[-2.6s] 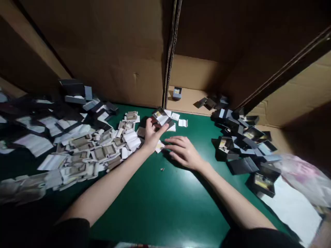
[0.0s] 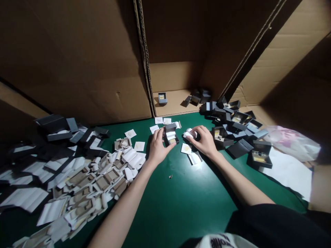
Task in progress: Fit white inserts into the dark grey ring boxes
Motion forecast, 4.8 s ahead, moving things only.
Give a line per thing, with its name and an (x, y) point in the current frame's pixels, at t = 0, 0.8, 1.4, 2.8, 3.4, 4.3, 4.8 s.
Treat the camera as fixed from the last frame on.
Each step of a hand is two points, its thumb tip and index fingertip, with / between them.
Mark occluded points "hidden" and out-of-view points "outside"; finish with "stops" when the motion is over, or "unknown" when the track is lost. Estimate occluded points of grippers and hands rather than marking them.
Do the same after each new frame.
dark grey ring box: (171, 134) (177, 136) (178, 137) (179, 139) (180, 139) (179, 135) (180, 135)
white folded insert: (190, 134) (180, 142) (177, 142) (176, 143) (176, 144) (178, 139) (178, 140)
left hand: (175, 143)/(166, 127) (178, 148)/(173, 130) (177, 148)/(172, 130) (176, 146)/(177, 143) (176, 145)/(178, 146) (181, 146)/(182, 144) (180, 146)/(182, 145)
right hand: (189, 136)/(192, 134) (183, 146)/(180, 145) (183, 148)/(176, 140) (184, 146)/(181, 145) (184, 144)/(182, 146) (184, 139)/(181, 137) (183, 141)/(181, 137)

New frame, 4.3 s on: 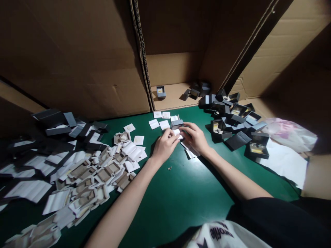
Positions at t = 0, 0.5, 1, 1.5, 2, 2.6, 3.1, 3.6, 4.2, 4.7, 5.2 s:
dark grey ring box: (177, 129) (178, 129) (178, 128) (179, 128) (178, 126) (178, 126) (179, 126) (178, 129) (177, 128) (173, 134) (174, 135)
white square lid insert: (129, 127) (129, 127) (129, 127) (129, 127) (129, 127) (129, 127) (129, 127) (137, 128) (146, 128) (172, 140) (175, 139)
left hand: (179, 140)/(180, 137) (178, 139)/(180, 138) (178, 140)/(180, 137) (179, 140)/(183, 135) (179, 140)/(182, 136) (178, 141)/(183, 135) (176, 142)/(184, 133) (146, 130)/(143, 120) (149, 129)/(151, 130) (170, 142)/(170, 140) (171, 139)/(172, 124)
right hand: (183, 133)/(179, 130) (182, 134)/(179, 131) (182, 132)/(180, 130) (183, 131)/(181, 132) (186, 134)/(178, 134) (188, 135)/(180, 136) (194, 130)/(187, 131) (193, 129)/(188, 131) (184, 140)/(176, 139) (178, 141)/(175, 137) (178, 141)/(178, 142)

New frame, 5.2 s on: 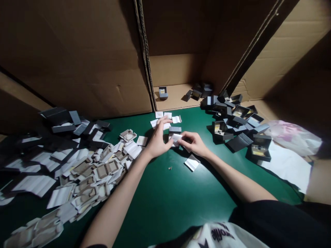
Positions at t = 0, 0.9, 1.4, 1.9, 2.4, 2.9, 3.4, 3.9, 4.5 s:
dark grey ring box: (175, 135) (177, 139) (179, 141) (178, 144) (176, 146) (177, 146) (173, 149) (151, 128) (122, 119)
white folded insert: hidden (179, 143) (180, 145) (179, 146) (177, 149) (177, 149) (174, 152) (155, 131) (126, 119)
white square lid insert: (176, 139) (178, 137) (177, 139) (175, 137) (175, 139) (175, 138) hidden hidden (122, 118)
left hand: (172, 139)/(174, 124) (182, 148)/(173, 123) (182, 145)/(178, 126) (177, 138)/(178, 129) (175, 139)/(177, 133) (175, 140)/(179, 134) (171, 139)/(176, 137) (148, 124)/(147, 122) (120, 125)/(112, 120)
right hand: (179, 141)/(179, 142) (185, 135)/(182, 137) (183, 135)/(184, 134) (181, 138)/(178, 134) (179, 141)/(180, 132) (179, 140)/(180, 135) (176, 143)/(178, 137) (178, 143)/(179, 136) (178, 142)/(176, 141)

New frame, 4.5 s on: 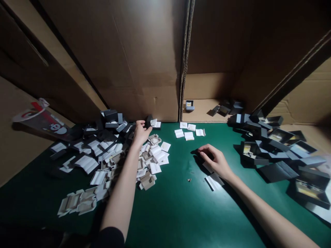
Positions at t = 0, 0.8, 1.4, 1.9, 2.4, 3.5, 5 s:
dark grey ring box: hidden hidden (250, 126) (206, 151) (196, 145) (195, 147) (200, 141)
white folded insert: (154, 140) (159, 139) (169, 149) (171, 149) (179, 136) hidden (183, 142)
left hand: (150, 128)/(145, 123) (160, 142)/(161, 136) (167, 141)/(172, 136) (170, 151)/(172, 142) (177, 138)/(181, 131) (185, 142)/(188, 142) (199, 155)/(197, 132)
right hand: (202, 153)/(199, 152) (226, 139)/(225, 134) (245, 125)/(241, 124) (211, 141)/(210, 137) (207, 145)/(205, 141) (197, 157)/(197, 157) (211, 151)/(207, 149)

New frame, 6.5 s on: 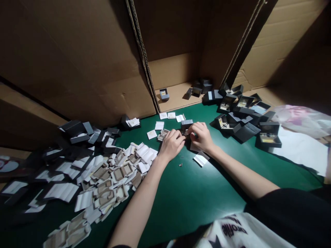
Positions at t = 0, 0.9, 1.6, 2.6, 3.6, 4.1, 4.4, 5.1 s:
right hand: (194, 135)/(190, 136) (194, 133)/(188, 135) (191, 132)/(185, 131) (191, 133)/(184, 130) (191, 132)/(183, 132) stops

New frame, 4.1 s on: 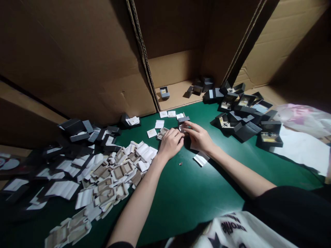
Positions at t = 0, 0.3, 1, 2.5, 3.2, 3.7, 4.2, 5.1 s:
white folded insert: (162, 134) (162, 134) (162, 134) (174, 129) (184, 127) (184, 127) (185, 127) (184, 130)
left hand: (183, 138)/(185, 138) (182, 138)/(184, 138) (182, 138)/(185, 138) (178, 130)/(175, 126) (184, 130)/(182, 121) (184, 131)/(182, 123) (181, 136)/(183, 136) (179, 136)/(181, 130)
right hand: (189, 134)/(182, 131) (188, 134)/(182, 132) (190, 136)/(183, 132) (186, 134)/(183, 127) (188, 135)/(188, 131) (188, 134)/(189, 131) (190, 131)/(188, 130) (188, 134)/(186, 133)

